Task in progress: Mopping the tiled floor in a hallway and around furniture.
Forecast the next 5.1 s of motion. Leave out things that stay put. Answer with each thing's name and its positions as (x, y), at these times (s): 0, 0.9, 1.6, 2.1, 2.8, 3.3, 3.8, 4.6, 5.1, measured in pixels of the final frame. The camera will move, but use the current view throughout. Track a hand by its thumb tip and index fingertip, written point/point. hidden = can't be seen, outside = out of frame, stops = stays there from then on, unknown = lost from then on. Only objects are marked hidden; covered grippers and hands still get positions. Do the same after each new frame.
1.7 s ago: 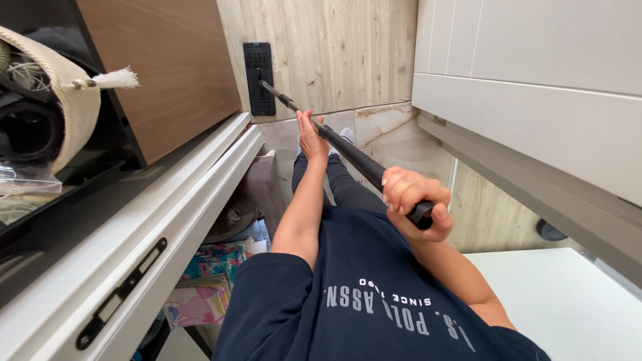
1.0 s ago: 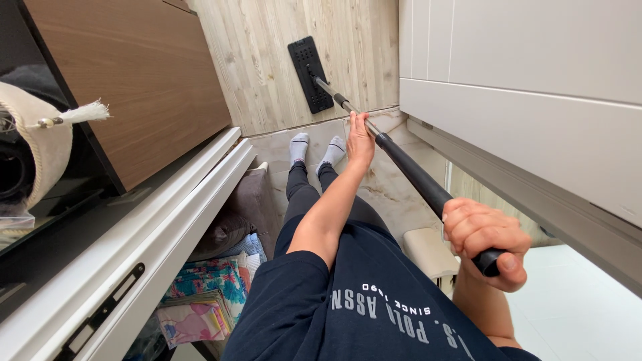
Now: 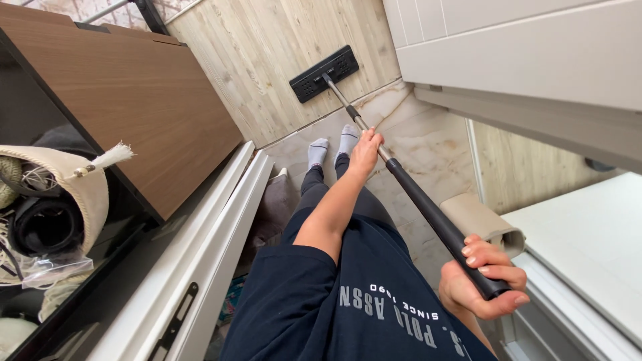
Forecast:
flat mop with black head and long handle: (383, 152) (372, 137) (447, 168) (466, 274) outside outside (530, 335) outside (541, 324)
left hand: (377, 143)/(380, 140) (363, 125)/(357, 120) (418, 149)/(424, 145) (421, 225)/(433, 215) (441, 239)/(434, 218) (505, 318)/(541, 313) (511, 287)/(544, 290) (574, 270)/(587, 264) (586, 261)/(593, 259)
right hand: (528, 295)/(489, 270) (501, 246)/(477, 245) (560, 286)/(535, 235) outside outside outside outside outside (561, 309)/(552, 306)

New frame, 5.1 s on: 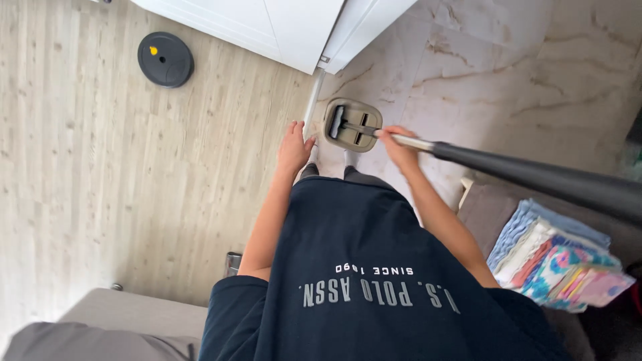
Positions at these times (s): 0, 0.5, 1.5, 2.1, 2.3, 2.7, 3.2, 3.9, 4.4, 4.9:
flat mop with black head and long handle: (413, 143) (404, 161) (444, 179) (412, 161) (464, 201) (413, 165) (409, 161) (446, 191) (480, 216) (468, 207)
left hand: (313, 138)/(301, 121) (312, 140)/(303, 122) (425, 176)/(428, 163) (404, 165)/(408, 151) (443, 194)/(451, 179) (402, 168)/(403, 157) (402, 161)/(400, 151) (425, 183)/(425, 168) (466, 217)/(469, 197) (441, 194)/(440, 180)
right hand: (381, 135)/(383, 133) (377, 147)/(379, 142) (488, 206)/(490, 197) (445, 167)/(447, 174) (455, 176)/(461, 180) (455, 182)/(445, 190) (440, 169)/(440, 174) (491, 217)/(495, 218) (634, 333)/(586, 325) (491, 224)/(495, 225)

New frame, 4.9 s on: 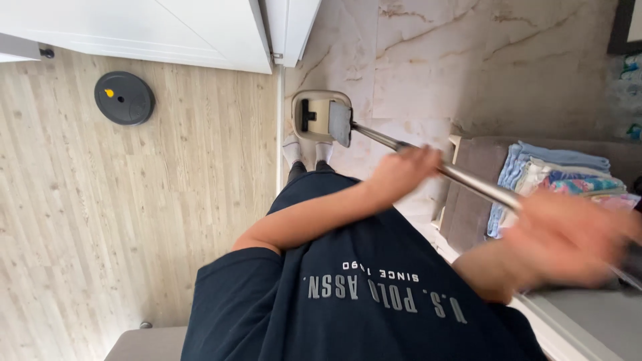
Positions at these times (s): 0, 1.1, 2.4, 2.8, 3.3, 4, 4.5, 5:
flat mop with black head and long handle: (456, 174) (440, 170) (436, 153) (430, 170) (436, 169) (388, 125) (304, 61) (254, 166)
left hand: (429, 167)/(425, 153) (420, 169)/(418, 154) (358, 163)/(342, 143) (365, 145)/(345, 120) (326, 135)/(308, 116) (335, 149)/(325, 125) (325, 81)/(309, 75) (299, 131)/(291, 130)
right hand: (481, 187)/(485, 188) (503, 193)/(501, 202) (512, 169)/(477, 169) (521, 192)/(484, 201) (542, 210)/(499, 209) (420, 115)/(414, 136) (331, 91)/(334, 65) (337, 90)/(344, 87)

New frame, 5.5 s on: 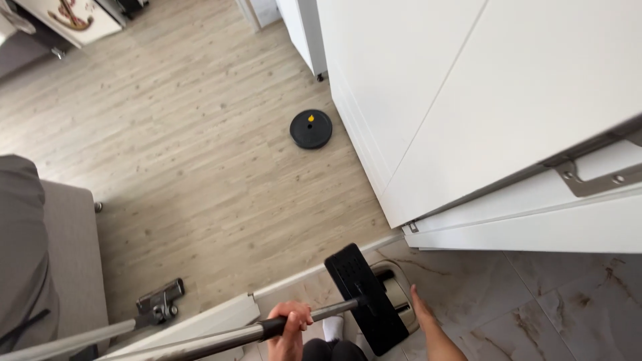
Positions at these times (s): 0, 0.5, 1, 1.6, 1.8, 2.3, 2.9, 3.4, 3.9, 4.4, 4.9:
flat mop with black head and long handle: (263, 329) outside outside outside outside outside outside outside outside outside outside
beige mop bucket: (391, 299) (375, 295) (355, 335) outside outside outside outside outside outside outside outside
left hand: (294, 316)/(297, 323) (261, 336)/(265, 347) outside outside outside outside outside outside outside outside outside
right hand: (409, 284)/(414, 301) (398, 298)/(407, 299) (370, 289)/(375, 301) (287, 354)/(301, 356) outside outside outside outside outside outside unknown

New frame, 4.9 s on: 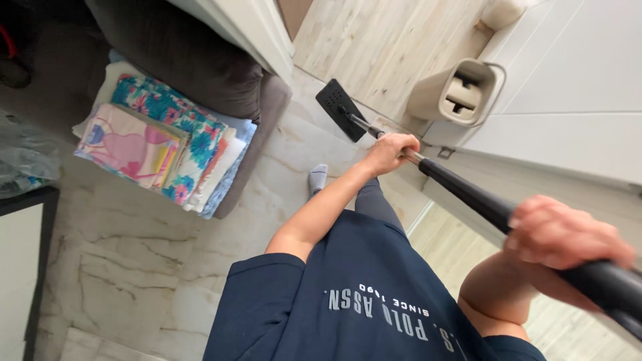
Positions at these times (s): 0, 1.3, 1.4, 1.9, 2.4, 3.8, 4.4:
flat mop with black head and long handle: (415, 158) (384, 190) (398, 205) (373, 211) (340, 202) (375, 143) (348, 181)
beige mop bucket: (454, 94) (454, 94) (454, 94) (454, 94) (454, 94) (456, 96) (410, 170)
left hand: (408, 157)/(412, 148) (381, 183)/(373, 172) (393, 192)/(385, 182) (367, 197)/(362, 192) (345, 186)/(334, 174) (382, 139)/(373, 138) (358, 181)/(347, 177)
right hand: (639, 302)/(548, 239) (452, 329)/(422, 310) (478, 351)/(442, 329) (490, 326)/(462, 317) (422, 303)/(407, 299) (457, 93)/(459, 101) (414, 172)/(414, 177)

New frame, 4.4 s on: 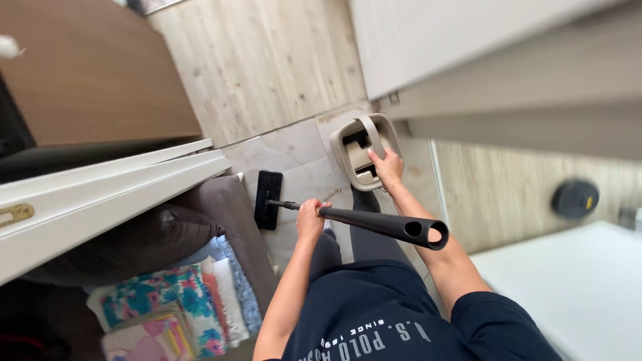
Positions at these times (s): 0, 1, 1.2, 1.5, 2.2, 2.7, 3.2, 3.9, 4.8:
flat mop with black head and long handle: (323, 212) outside outside outside outside outside outside outside outside
beige mop bucket: (365, 150) outside outside outside outside outside outside outside hidden
left hand: (331, 203)/(320, 209) outside outside outside outside outside outside outside outside
right hand: (369, 150)/(376, 151) outside outside outside outside outside outside outside outside

